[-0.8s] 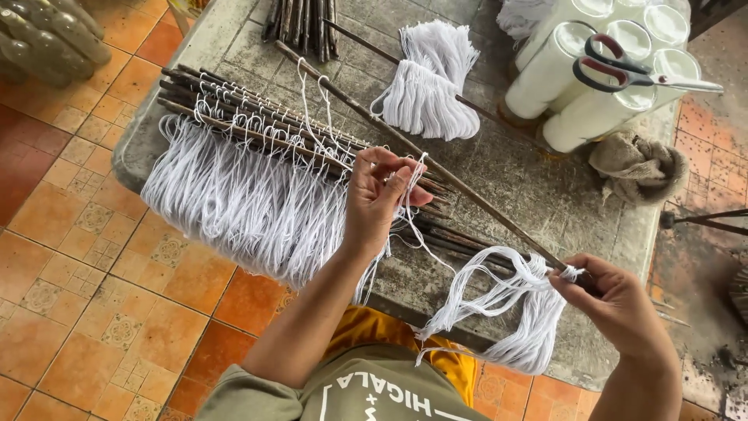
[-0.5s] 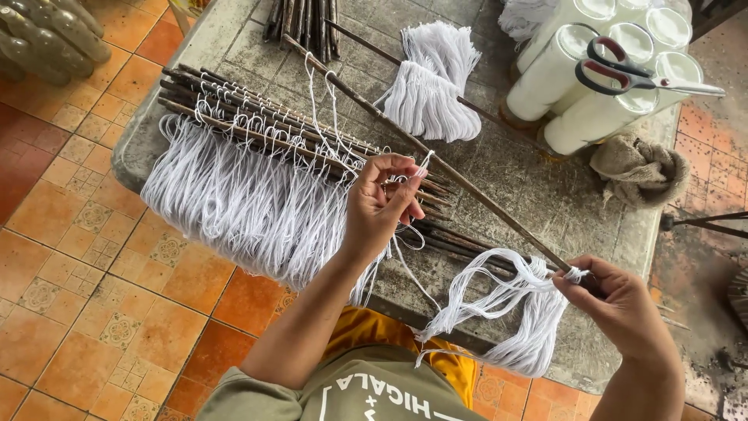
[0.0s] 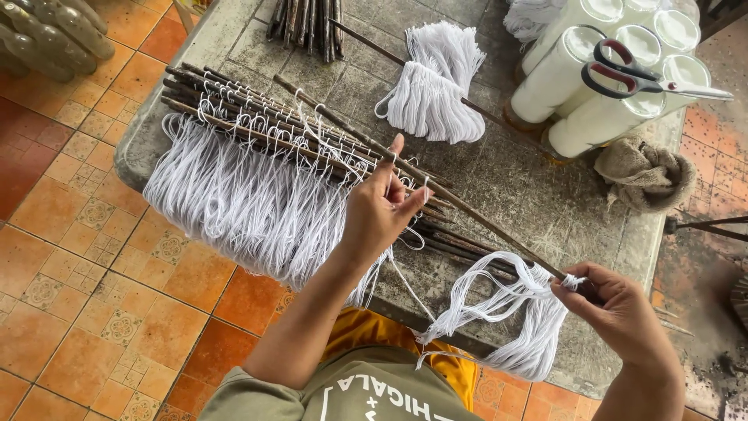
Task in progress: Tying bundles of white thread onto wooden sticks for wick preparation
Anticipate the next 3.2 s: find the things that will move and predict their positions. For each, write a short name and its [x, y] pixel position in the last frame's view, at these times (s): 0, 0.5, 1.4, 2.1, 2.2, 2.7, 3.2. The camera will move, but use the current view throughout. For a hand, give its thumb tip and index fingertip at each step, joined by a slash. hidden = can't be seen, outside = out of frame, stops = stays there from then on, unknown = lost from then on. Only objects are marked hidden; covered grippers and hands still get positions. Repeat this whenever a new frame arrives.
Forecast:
long wooden stick: [435, 187] [455, 193] [421, 134] [415, 129] [414, 130] [403, 145] [403, 148]
loose bundle of white thread loops: [528, 312] [533, 311] [547, 316] [541, 312] stops
single white thread loop: [397, 228] [375, 213] [367, 155] [363, 161] [359, 160] [352, 166] [355, 168]
single white thread loop: hidden hidden hidden [469, 236] [471, 238] [461, 230] [473, 251]
left hand: [422, 187]/[402, 142] [369, 160]/[382, 155] [533, 280]/[539, 254] [477, 236]/[480, 227] [476, 238]/[484, 234] [469, 231]/[477, 226] [472, 258]/[468, 259]
right hand: [557, 295]/[553, 286] [572, 296]/[570, 282] [552, 276]/[549, 268] [551, 275]/[551, 268] [550, 275]/[550, 266] [543, 275]/[543, 270] [540, 274]/[540, 271]

